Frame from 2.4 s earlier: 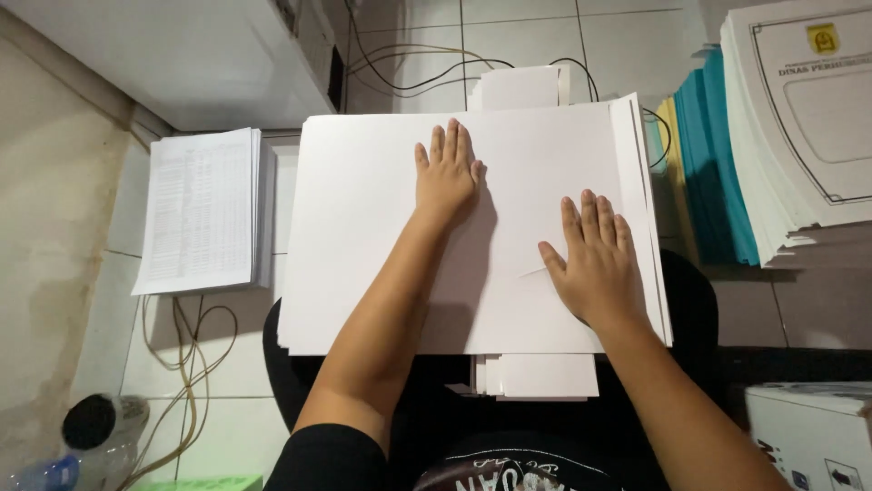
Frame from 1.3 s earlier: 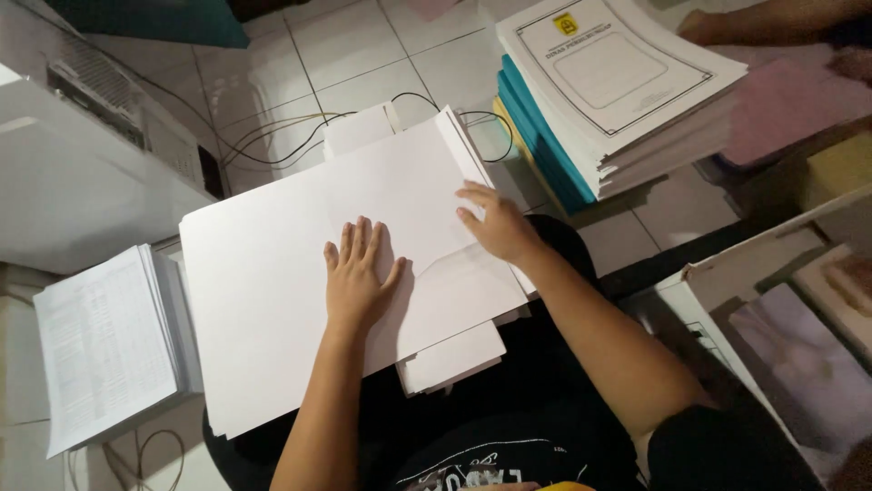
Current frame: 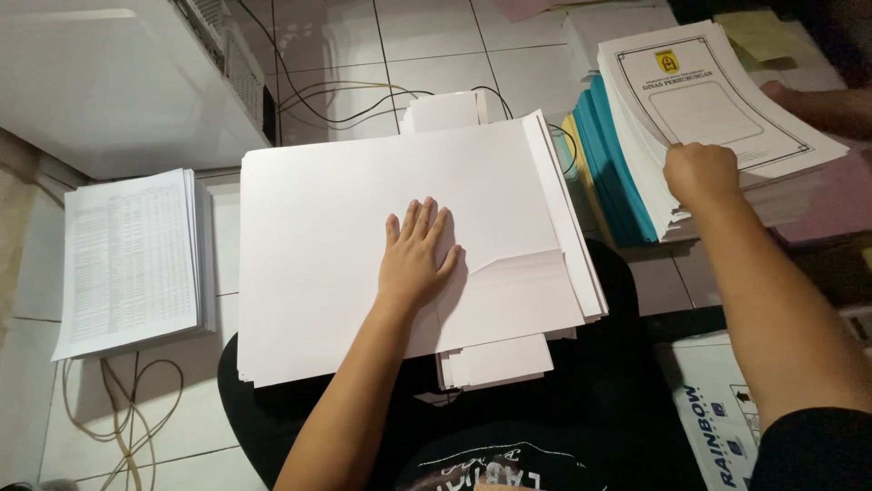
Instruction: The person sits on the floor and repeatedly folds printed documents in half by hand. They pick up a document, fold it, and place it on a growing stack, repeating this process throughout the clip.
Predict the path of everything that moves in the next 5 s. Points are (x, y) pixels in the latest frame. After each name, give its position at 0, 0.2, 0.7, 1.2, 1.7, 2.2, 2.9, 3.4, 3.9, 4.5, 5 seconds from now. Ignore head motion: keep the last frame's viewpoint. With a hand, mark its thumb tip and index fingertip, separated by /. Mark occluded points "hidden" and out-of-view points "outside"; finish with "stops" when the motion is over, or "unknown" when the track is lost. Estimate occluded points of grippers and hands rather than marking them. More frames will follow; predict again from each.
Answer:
white Dinas Perhubungan folder with yellow crest: (706, 112) (701, 117) (606, 88) (471, 222) (472, 226) (496, 230) (496, 228) (496, 230) (489, 205) (421, 239) (421, 239)
left hand: (456, 248)/(441, 208) (455, 247)/(441, 209) (446, 231)/(441, 215) (413, 217)/(405, 194) (416, 217)/(397, 193) (425, 247)/(413, 212) (442, 269)/(418, 216) (442, 270)/(420, 217) (417, 250)/(422, 221) (293, 251)/(272, 210) (411, 213)/(412, 180)
right hand: (682, 163)/(683, 168) (680, 173)/(680, 178) (618, 171)/(613, 179) (539, 247)/(562, 210) (549, 260)/(566, 212) (556, 245)/(565, 211) (555, 240)/(565, 216) (552, 232)/(563, 209) (448, 237)/(431, 215) (415, 292)/(413, 250) (422, 281)/(417, 259)

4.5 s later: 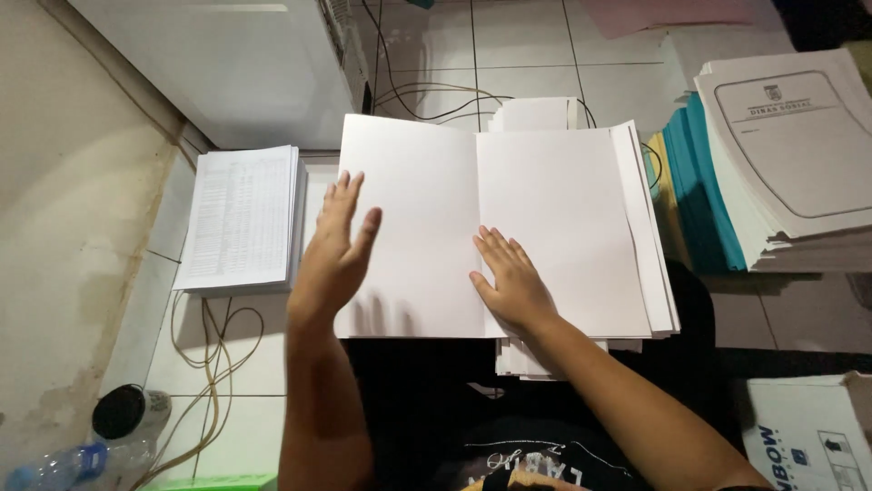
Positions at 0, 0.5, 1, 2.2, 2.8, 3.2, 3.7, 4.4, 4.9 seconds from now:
white Dinas Perhubungan folder with yellow crest: (484, 229) (482, 231) (483, 231) (482, 223) (483, 232) (488, 228) (410, 223) stops
white Dinas Sosial folder: (793, 143) (793, 143) (793, 143) (793, 143) (793, 143) (793, 143) (793, 143) (834, 118) (572, 227)
left hand: (381, 214)/(364, 178) (478, 204)/(482, 174) (469, 200)/(470, 166) (490, 262)/(480, 229) (506, 150)/(489, 124) (540, 224)/(512, 190) (531, 220)/(512, 181) (519, 214)/(514, 199) (487, 251)/(486, 221)
right hand: (473, 276)/(475, 238) (480, 267)/(478, 247) (492, 218)/(486, 181) (569, 246)/(596, 219) (569, 245)/(594, 217) (571, 250)/(591, 221) (782, 220)/(801, 203) (863, 168)/(868, 154) (549, 304)/(547, 276)

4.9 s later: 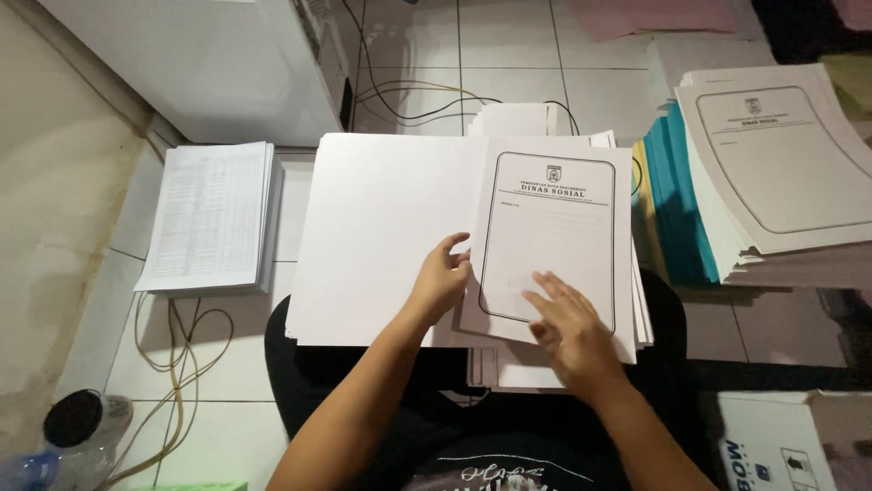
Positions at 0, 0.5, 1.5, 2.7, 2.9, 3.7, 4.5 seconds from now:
white Dinas Sosial folder: (552, 243) (550, 226) (547, 240) (545, 239) (546, 224) (473, 244) (475, 253)
left hand: (465, 267)/(464, 235) (477, 275)/(468, 250) (473, 281)/(458, 227) (471, 294)/(465, 236) (473, 285)/(464, 233) (357, 218)/(342, 180) (449, 217)/(446, 186)
right hand: (525, 326)/(524, 296) (629, 287)/(644, 268) (614, 299)/(630, 259) (617, 274)/(618, 252) (571, 257)/(563, 209) (462, 276)/(459, 240) (451, 170)/(456, 143)

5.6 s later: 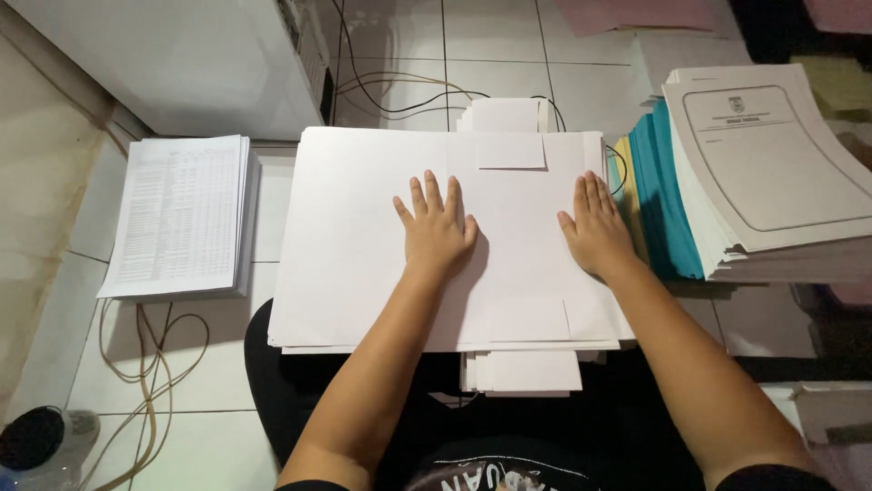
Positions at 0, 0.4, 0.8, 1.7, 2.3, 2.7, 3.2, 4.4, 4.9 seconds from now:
right hand: (561, 214)/(582, 182) (558, 175)/(577, 148) (538, 277)/(551, 232) (514, 341)/(526, 326) (502, 241)/(522, 206) (499, 166)/(520, 137) (486, 168)/(508, 138) (488, 172)/(519, 142) (548, 193)/(576, 168)

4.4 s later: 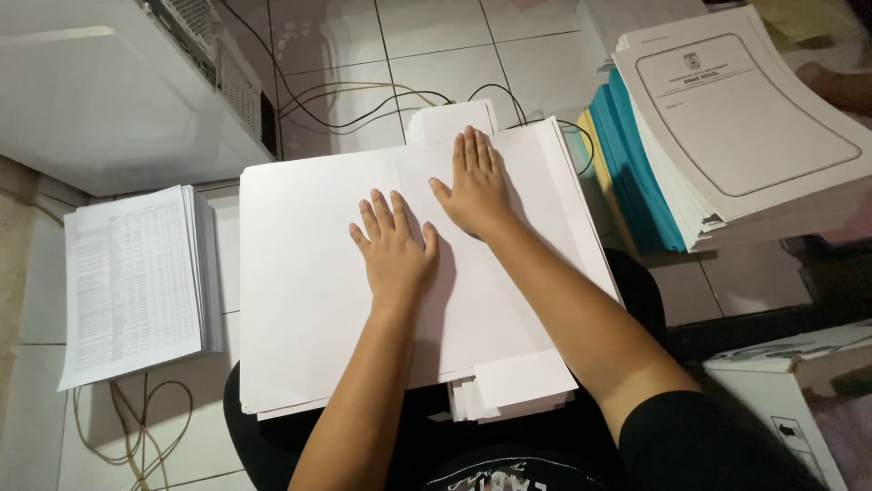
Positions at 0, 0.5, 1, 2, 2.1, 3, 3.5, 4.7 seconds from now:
left hand: (429, 227)/(394, 196) (426, 224)/(392, 194) (425, 224)/(392, 194) (424, 223)/(395, 193) (425, 223)/(395, 193) (437, 222)/(422, 187) (478, 153)/(464, 122) (468, 232)/(462, 200)
right hand: (435, 178)/(465, 139) (502, 190)/(529, 156) (483, 355)/(516, 302) (478, 170)/(516, 141) (497, 190)/(537, 159) (519, 309)/(545, 260) (519, 308)/(543, 258) (667, 167)/(703, 161)

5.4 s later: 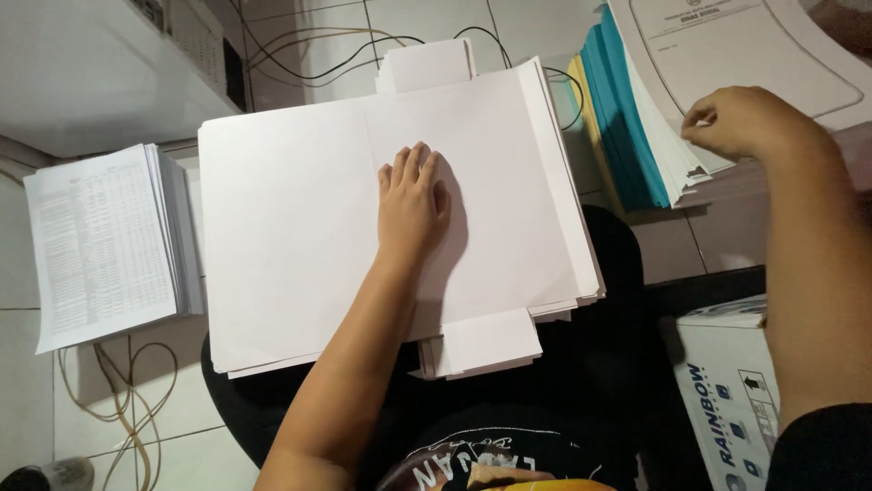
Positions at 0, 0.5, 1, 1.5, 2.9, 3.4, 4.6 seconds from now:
white Dinas Sosial folder: (736, 61) (736, 61) (747, 64) outside (492, 187) (494, 186) (418, 193)
left hand: (437, 187)/(433, 155) (437, 185)/(434, 154) (436, 185)/(434, 154) (450, 189)/(454, 177) (383, 249)/(381, 214) (394, 260)/(383, 218) (386, 250)/(383, 210)
right hand: (688, 139)/(696, 127) (713, 185)/(714, 148) (706, 183)/(725, 132) (745, 47)/(739, 36) (559, 232)/(564, 181) (565, 229)/(568, 178) (412, 308)/(397, 255)

